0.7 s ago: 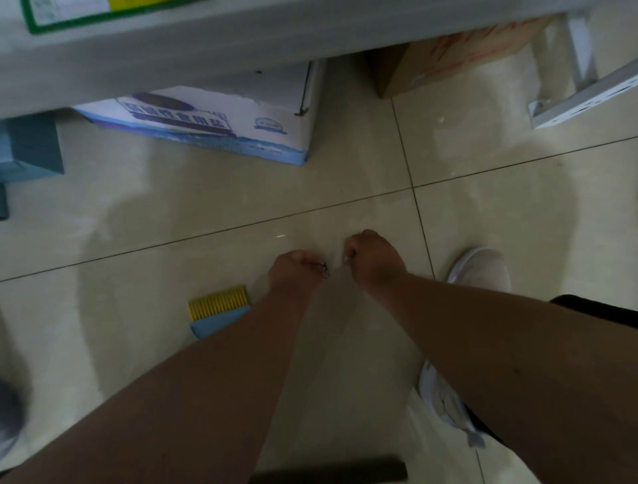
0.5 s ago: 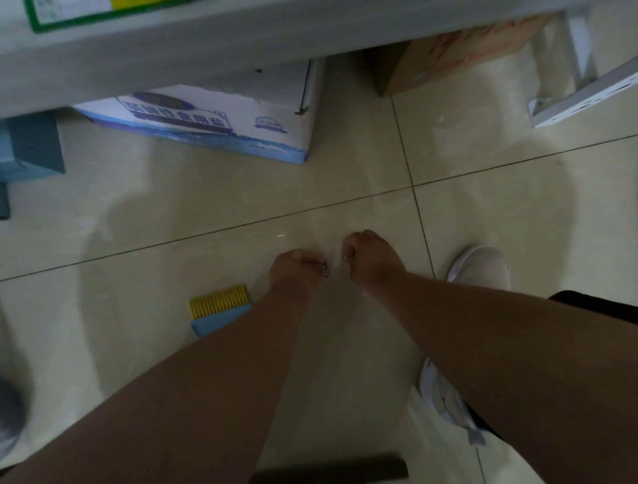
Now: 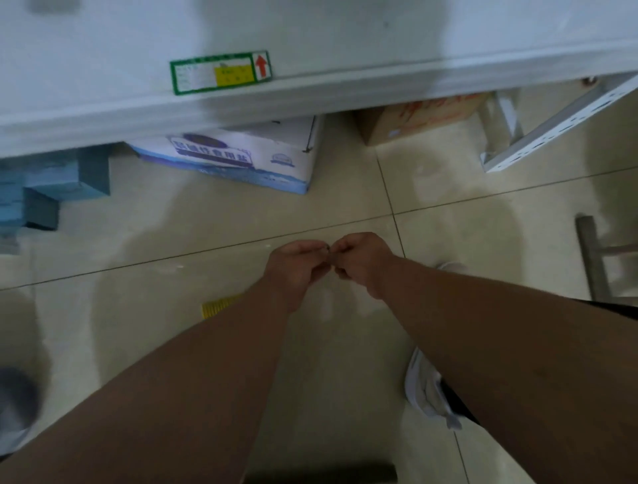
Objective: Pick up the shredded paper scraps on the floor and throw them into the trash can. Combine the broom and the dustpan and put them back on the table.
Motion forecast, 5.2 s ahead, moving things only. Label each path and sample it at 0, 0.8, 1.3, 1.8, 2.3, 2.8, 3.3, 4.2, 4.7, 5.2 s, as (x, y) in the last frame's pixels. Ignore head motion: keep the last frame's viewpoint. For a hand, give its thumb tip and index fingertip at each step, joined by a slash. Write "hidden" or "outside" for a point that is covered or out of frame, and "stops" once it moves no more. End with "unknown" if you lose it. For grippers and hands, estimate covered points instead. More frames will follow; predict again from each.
white paper scraps: (330, 254) outside hidden outside hidden hidden hidden hidden hidden hidden
small blue broom with yellow bristles: (218, 308) (218, 308) (218, 308) (218, 308) (218, 308) (218, 308) (218, 308) outside hidden hidden
left hand: (327, 257)/(327, 251) outside unknown
right hand: (321, 260)/(329, 262) outside unknown

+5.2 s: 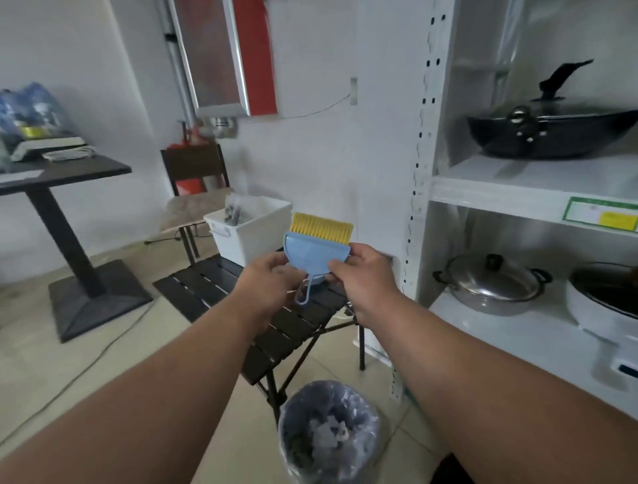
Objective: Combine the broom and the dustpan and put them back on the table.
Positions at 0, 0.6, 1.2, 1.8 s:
small blue broom with yellow bristles: (316, 247) (303, 254) (305, 267) (304, 270)
left hand: (305, 275)/(306, 264) (283, 270)/(274, 258) (297, 279)/(289, 258) (289, 278)/(296, 269)
right hand: (331, 265)/(335, 249) (312, 264)/(316, 255) (314, 265)/(324, 254) (303, 280)/(311, 273)

